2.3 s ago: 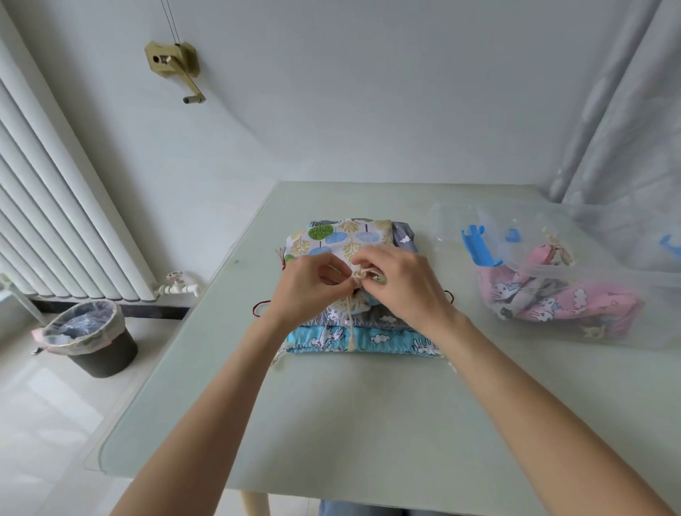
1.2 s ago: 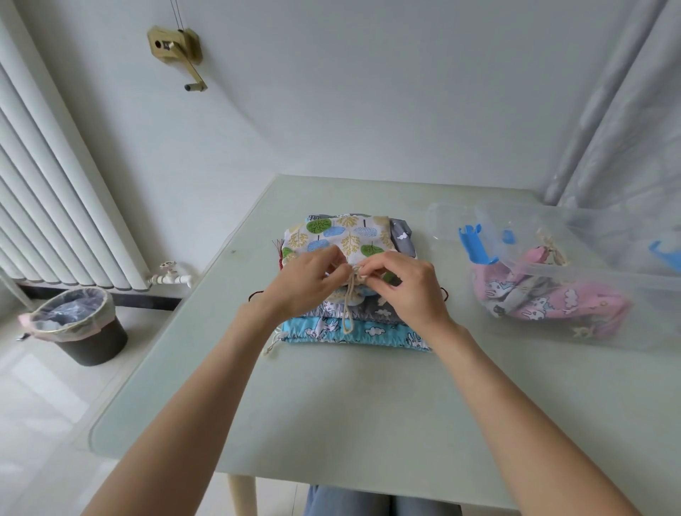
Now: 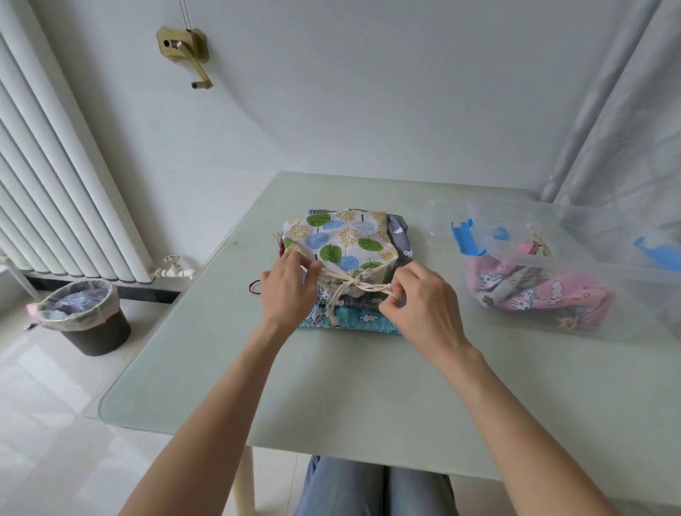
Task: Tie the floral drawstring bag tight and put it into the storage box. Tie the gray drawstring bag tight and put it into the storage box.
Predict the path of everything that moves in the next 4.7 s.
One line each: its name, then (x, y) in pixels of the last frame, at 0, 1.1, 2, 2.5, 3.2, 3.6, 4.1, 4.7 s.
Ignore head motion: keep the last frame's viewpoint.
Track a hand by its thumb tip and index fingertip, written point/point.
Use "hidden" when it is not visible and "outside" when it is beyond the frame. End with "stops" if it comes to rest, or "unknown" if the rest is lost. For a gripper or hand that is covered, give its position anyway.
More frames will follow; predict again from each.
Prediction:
floral drawstring bag: (340, 251) (333, 242) (333, 221) (461, 172) (558, 234) (567, 249) (543, 260) (543, 260)
left hand: (312, 258)/(307, 267) (305, 240)/(307, 240) (331, 225)/(316, 176) (441, 164)/(444, 138) (559, 217)/(541, 207) (558, 242)/(585, 221) (565, 219)/(575, 201) (354, 290)/(351, 269)
right hand: (397, 302)/(401, 298) (350, 262)/(352, 241) (350, 202)/(342, 186) (513, 133)/(520, 111) (641, 219)/(626, 210) (654, 229)/(628, 245) (590, 226)/(575, 210) (397, 297)/(406, 284)

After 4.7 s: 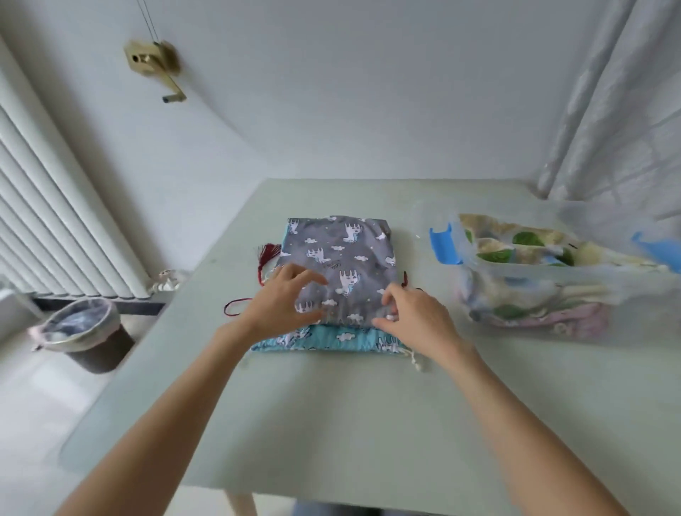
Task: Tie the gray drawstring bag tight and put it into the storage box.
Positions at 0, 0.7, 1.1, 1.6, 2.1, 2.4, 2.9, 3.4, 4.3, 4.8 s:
gray drawstring bag: (338, 268) (319, 280) (313, 287) (306, 274) (319, 273) (316, 261) (317, 262) (315, 266) (309, 267) (316, 267)
left hand: (325, 311)/(324, 287) (254, 332)/(251, 319) (225, 327)/(226, 336) (222, 272)/(235, 287) (264, 272)/(263, 292) (262, 284)/(256, 294) (277, 297)/(250, 305) (242, 291)/(253, 270) (308, 224)/(308, 222) (329, 239)/(331, 246)
right hand: (372, 315)/(383, 300) (383, 318)/(388, 301) (394, 329)/(393, 341) (374, 290)/(379, 311) (357, 290)/(368, 298) (370, 295)/(383, 297) (370, 299)/(375, 305) (378, 272)/(358, 261) (304, 239)/(307, 237) (338, 206)/(331, 203)

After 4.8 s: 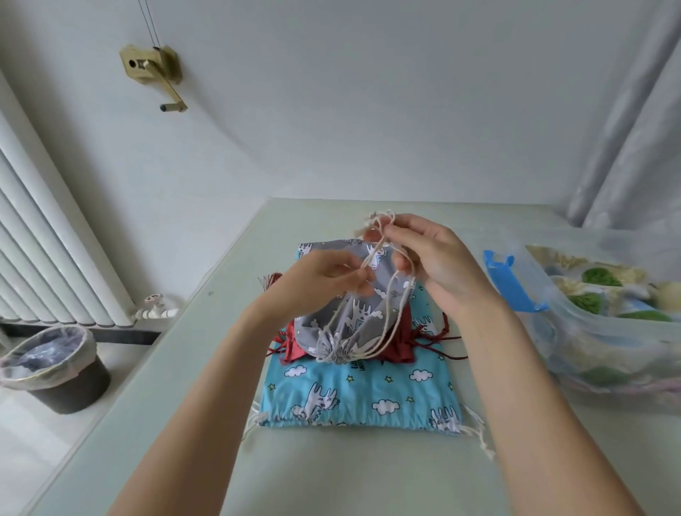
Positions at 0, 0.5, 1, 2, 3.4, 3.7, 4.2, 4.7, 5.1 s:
gray drawstring bag: (351, 309) (355, 307) (354, 300) (349, 294) (355, 302) (354, 300) (359, 304) (379, 260) (368, 285)
left hand: (369, 273)/(369, 281) (356, 260)/(357, 242) (352, 248)/(356, 246) (230, 262)/(233, 281) (333, 364)/(322, 361) (312, 345)/(304, 345) (336, 344)/(334, 353) (369, 224)/(375, 242) (366, 269)/(364, 282)
right hand: (383, 230)/(374, 226) (370, 242)/(364, 232) (370, 240)/(367, 232) (431, 265)/(419, 274) (373, 359)/(383, 372) (402, 343)/(413, 355) (394, 333)/(423, 359) (407, 221)/(393, 210) (388, 258)/(388, 267)

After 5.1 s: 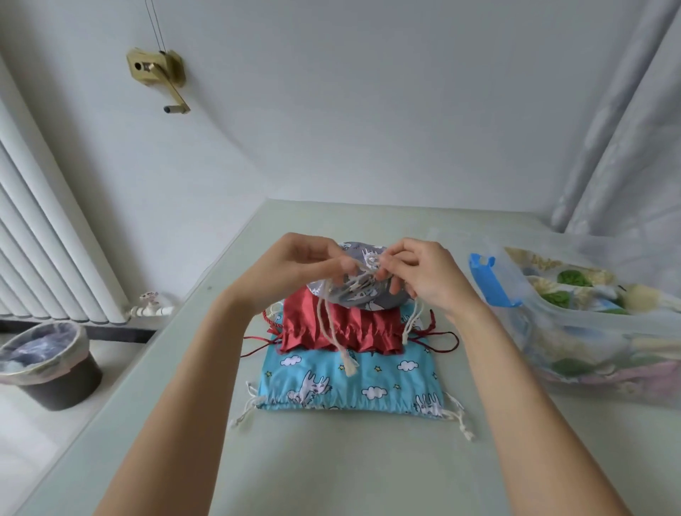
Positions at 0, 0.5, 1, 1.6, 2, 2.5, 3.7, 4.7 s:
gray drawstring bag: (360, 279) (369, 277) (358, 273) (363, 275) (372, 269) (365, 284) (364, 265) (358, 282)
left hand: (358, 263)/(356, 274) (374, 262)/(391, 230) (365, 236)/(346, 223) (374, 236)/(367, 234) (377, 250)/(368, 235) (372, 270)/(374, 260) (331, 221)/(335, 233) (336, 245)/(345, 240)
right hand: (379, 256)/(379, 264) (380, 242)/(379, 251) (377, 245)/(382, 254) (381, 238)/(371, 251) (385, 229)/(372, 239) (377, 260)/(378, 256) (404, 243)/(412, 246) (358, 314)/(370, 305)

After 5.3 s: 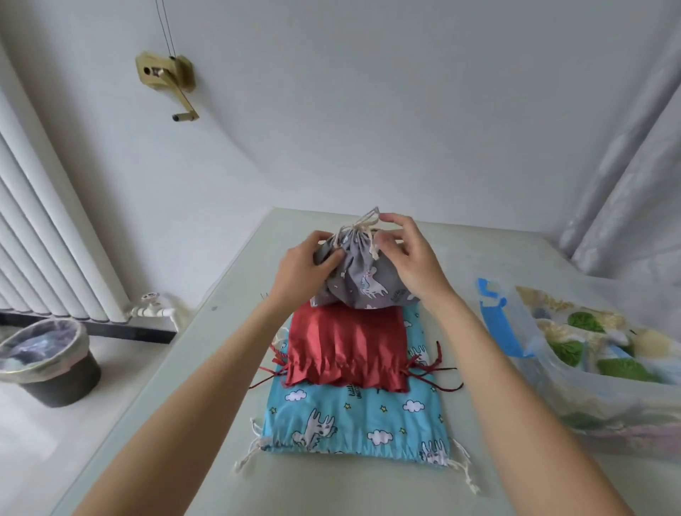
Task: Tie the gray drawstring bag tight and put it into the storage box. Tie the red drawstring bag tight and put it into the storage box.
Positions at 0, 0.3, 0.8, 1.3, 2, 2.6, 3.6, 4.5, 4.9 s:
gray drawstring bag: (362, 272) (365, 287) (371, 276) (574, 269) (607, 345) (631, 351) stops
left hand: (341, 251)/(335, 240) (349, 258)/(334, 244) (342, 256)/(350, 230) (511, 241)/(515, 210) (569, 344)/(579, 309) (494, 290)/(499, 278) (290, 343)/(296, 341) (259, 347)/(264, 349) (259, 344)/(258, 357)
right hand: (374, 234)/(376, 222) (369, 268)/(376, 259) (395, 250)/(395, 251) (582, 237)/(567, 207) (622, 370)/(573, 305) (572, 306)/(551, 290) (417, 361)/(410, 364) (431, 341)/(427, 347) (408, 317)/(411, 328)

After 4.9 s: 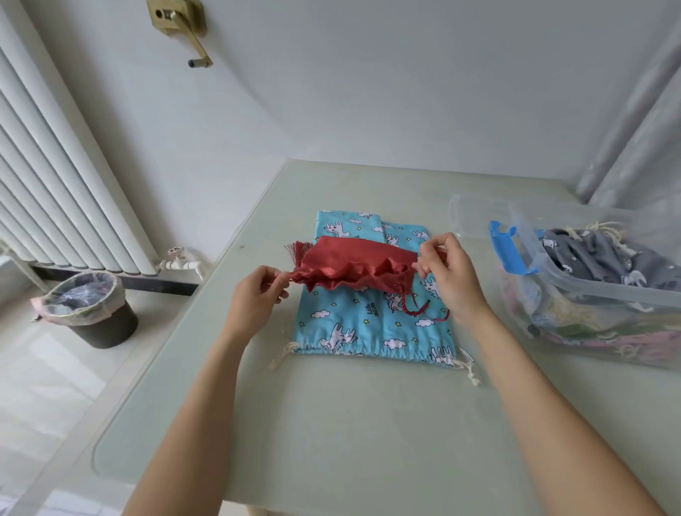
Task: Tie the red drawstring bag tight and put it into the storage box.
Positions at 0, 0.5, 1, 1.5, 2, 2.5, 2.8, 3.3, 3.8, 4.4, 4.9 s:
red satin drawstring bag: (355, 265) (350, 281) (361, 232) (374, 232) (370, 232) (410, 230) (400, 233) (405, 250) (402, 294) stops
left hand: (286, 272)/(285, 283) (271, 245)/(286, 256) (259, 212)/(271, 227) (196, 184)/(217, 204) (259, 185)/(244, 217) (219, 190)/(233, 212) (217, 199)/(221, 204) (232, 196)/(241, 212) (362, 181)/(372, 177) (374, 186)/(384, 176) (367, 190)/(370, 192)
right hand: (421, 245)/(424, 254) (427, 233)/(427, 240) (461, 161)/(465, 170) (513, 159)/(514, 168) (477, 171)/(483, 177) (545, 177)/(550, 186) (565, 163)/(564, 174) (555, 170)/(558, 182) (431, 201)/(425, 199) (399, 204)/(389, 213) (399, 219)/(394, 223)

